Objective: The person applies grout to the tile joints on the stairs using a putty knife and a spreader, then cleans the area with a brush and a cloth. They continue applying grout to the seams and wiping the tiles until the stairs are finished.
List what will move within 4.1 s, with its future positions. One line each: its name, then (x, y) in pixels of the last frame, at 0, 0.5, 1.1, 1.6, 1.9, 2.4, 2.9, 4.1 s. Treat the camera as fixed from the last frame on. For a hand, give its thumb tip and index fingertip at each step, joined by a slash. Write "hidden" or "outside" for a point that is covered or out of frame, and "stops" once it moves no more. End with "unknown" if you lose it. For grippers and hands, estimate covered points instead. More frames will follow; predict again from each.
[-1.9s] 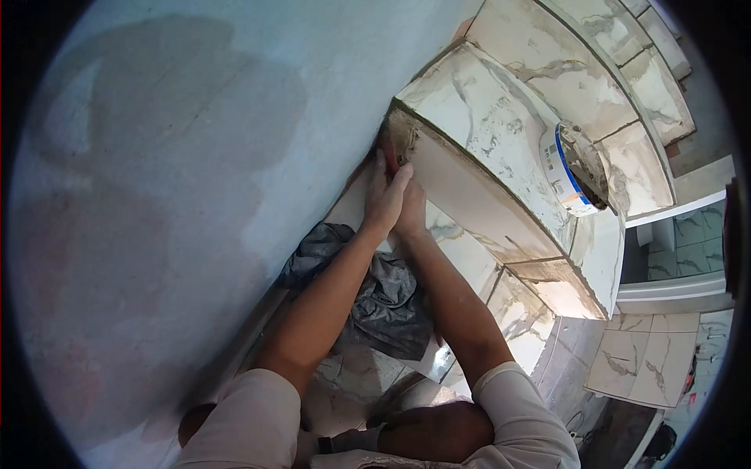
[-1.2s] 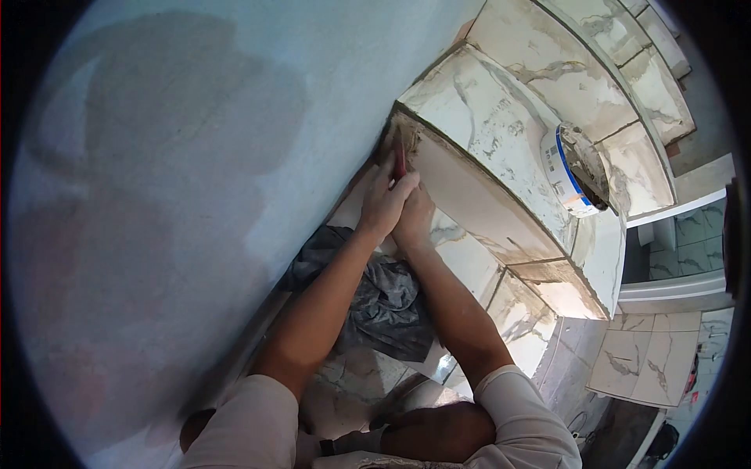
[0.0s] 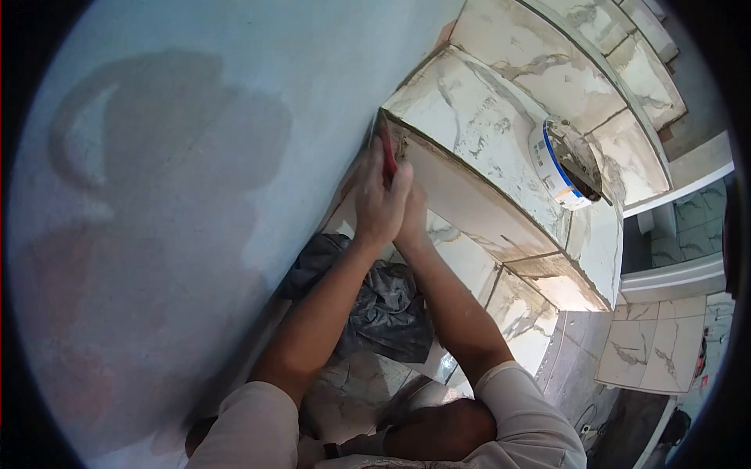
red plastic spreader: (388, 152) (451, 205) (488, 281) (515, 342) (500, 360) (497, 362) (554, 389) (514, 329)
gray cloth: (371, 303) (371, 303) (371, 303) (371, 303) (371, 303) (371, 303) (371, 303) (390, 312)
left hand: (404, 163)/(378, 133) (459, 223)/(446, 184) (429, 292)/(432, 251) (452, 346)/(456, 338) (450, 353)/(458, 342) (439, 338)/(442, 330) (438, 328)/(433, 323) (412, 289)/(379, 266)
right hand: (380, 180)/(386, 170) (429, 231)/(437, 226) (487, 296)/(500, 281) (525, 350)/(534, 333) (514, 351)/(519, 341) (513, 353)/(519, 349) (570, 381)/(571, 377) (520, 327)/(529, 313)

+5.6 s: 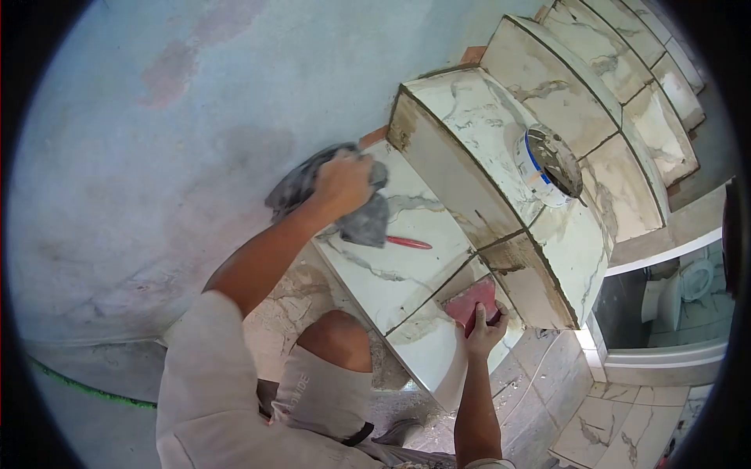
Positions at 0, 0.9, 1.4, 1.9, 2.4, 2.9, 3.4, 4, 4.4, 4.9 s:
red plastic spreader: (472, 304) (476, 302) (446, 295) (438, 314) (443, 321) (548, 232) (559, 175) (559, 170) (569, 170) (548, 174)
gray cloth: (334, 196) (255, 290) stops
narrow metal putty knife: (566, 184) (566, 184) (566, 184) (566, 184) (566, 184) (566, 184) (566, 184) (566, 184) (571, 189) (588, 214)
left hand: (366, 179)/(367, 160) (263, 278)/(255, 260) (413, 334)/(410, 325) (423, 330)/(421, 332) (418, 337)/(416, 331) (355, 289)/(359, 281) (232, 245)/(229, 235) (530, 192)/(539, 175) (557, 162)/(552, 154) (545, 165)/(543, 164)
right hand: (480, 304)/(493, 300) (481, 299)/(494, 297) (460, 296)/(463, 295) (439, 338)/(479, 335) (417, 326)/(468, 321) (547, 243)/(550, 233) (575, 156)/(590, 170) (583, 177)/(583, 191) (587, 185)/(588, 198) (597, 248)/(597, 235)

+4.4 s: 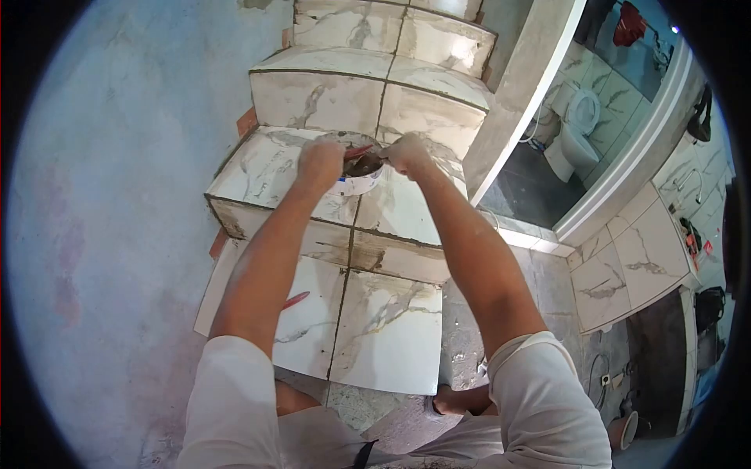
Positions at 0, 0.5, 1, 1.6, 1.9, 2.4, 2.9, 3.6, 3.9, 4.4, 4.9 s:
red plastic spreader: (358, 152) (343, 171) stops
narrow metal putty knife: (372, 164) (393, 171) (383, 280) (235, 250) (234, 245) (244, 249) (239, 253) (255, 246) (234, 252) (241, 246) (240, 247)
left hand: (340, 158)/(333, 155) (327, 171)/(327, 170) (88, 260)/(76, 252) unknown
right hand: (380, 150)/(391, 158) (423, 189)/(413, 179) (366, 306)/(364, 300) (230, 252)/(236, 254) (228, 253)/(233, 253) (240, 257)/(241, 261) (232, 260)/(236, 264) (246, 267)/(247, 265) (230, 278)/(234, 268) (230, 268)/(236, 262) (225, 256)/(230, 258)

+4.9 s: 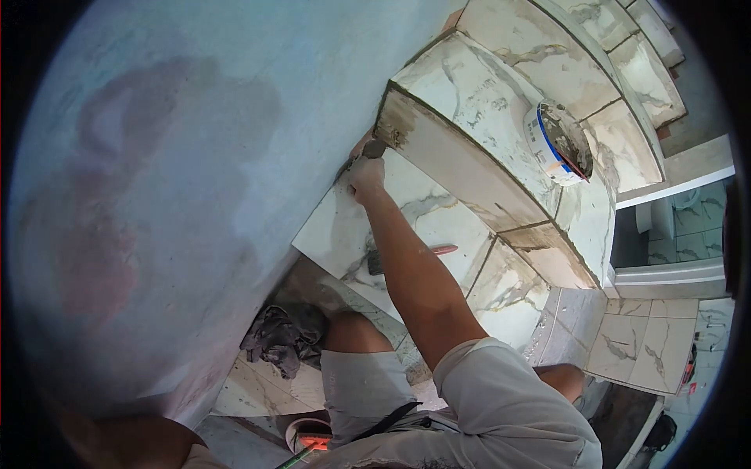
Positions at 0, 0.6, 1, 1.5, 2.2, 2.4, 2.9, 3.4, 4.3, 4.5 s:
red-handled paintbrush: (380, 261) (380, 261) (380, 261) (380, 261) (380, 261) (380, 261) (421, 255) (364, 139) (346, 155) (359, 151)
narrow metal putty knife: (373, 151) (374, 149) (373, 158) (371, 159) (397, 162) (468, 236) (507, 293) stops
right hand: (354, 156)/(355, 160) (359, 156)/(367, 157) (370, 178)/(373, 173) (360, 182)/(366, 182) (406, 178)/(411, 174) (476, 241)/(474, 253) (502, 299)/(504, 299) stops

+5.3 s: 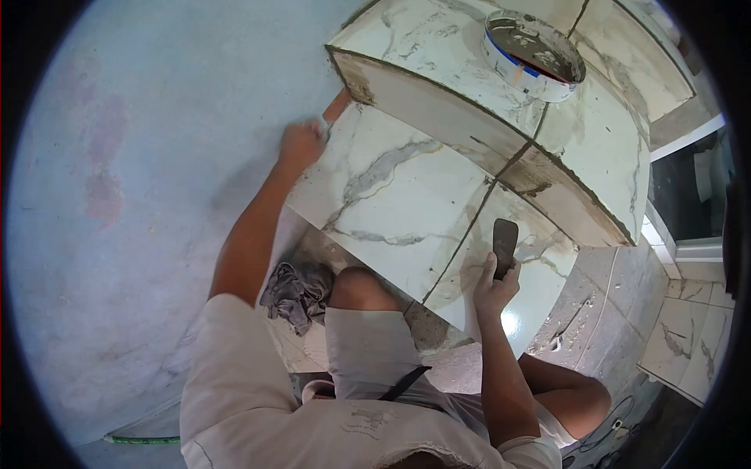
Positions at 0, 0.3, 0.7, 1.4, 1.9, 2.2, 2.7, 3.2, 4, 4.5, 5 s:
red-handled paintbrush: (318, 129) (305, 135) (312, 145) (339, 81) (297, 155) (304, 184) (340, 132) (354, 104) (329, 172) (338, 189) (337, 191)
left hand: (318, 129)/(315, 131) (304, 139)/(299, 143) (302, 154)/(297, 154) (346, 87)/(338, 88) (302, 155)/(301, 158) (299, 186)/(300, 188) (340, 131)/(343, 131) (354, 105)/(353, 106) (330, 182)/(336, 178) (356, 221)/(367, 207) (484, 315)/(486, 304)
right hand: (491, 252)/(499, 256) (490, 249)/(498, 254) (492, 250)/(499, 254) (492, 252)/(499, 254) (490, 252)/(498, 255) (491, 252)/(499, 257) (492, 251)/(502, 253) (491, 251)/(500, 254) (489, 253)/(506, 250) (489, 259)/(510, 243) (494, 261)/(510, 236)

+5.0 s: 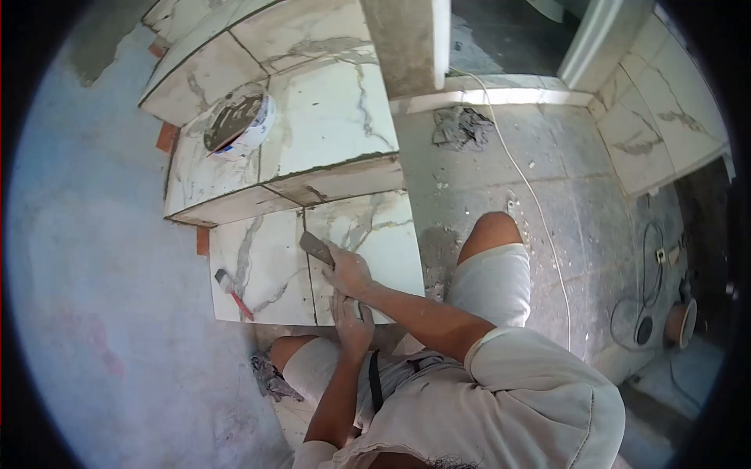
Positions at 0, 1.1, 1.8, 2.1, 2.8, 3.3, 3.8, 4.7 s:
red plastic spreader: (235, 136) (230, 137) (197, 113) (220, 270) (341, 229) (473, 173) (482, 170) (351, 250)
narrow metal putty knife: (317, 250) (306, 133) (306, 133) (306, 133) (306, 133) (316, 118) (316, 135) (306, 283)
left hand: (360, 302)/(352, 294) (363, 297)/(345, 293) (360, 299)/(345, 294) (354, 304)/(338, 296) (241, 290)/(235, 294) (367, 101)/(333, 116) (321, 156)/(296, 148) (299, 301)/(319, 291)
right hand: (325, 263)/(327, 237) (220, 146)/(221, 130) (174, 114)/(177, 109) (206, 273)/(203, 264) (338, 243)/(327, 221) (500, 182)/(485, 154) (509, 177)/(496, 155) (377, 297)/(331, 305)

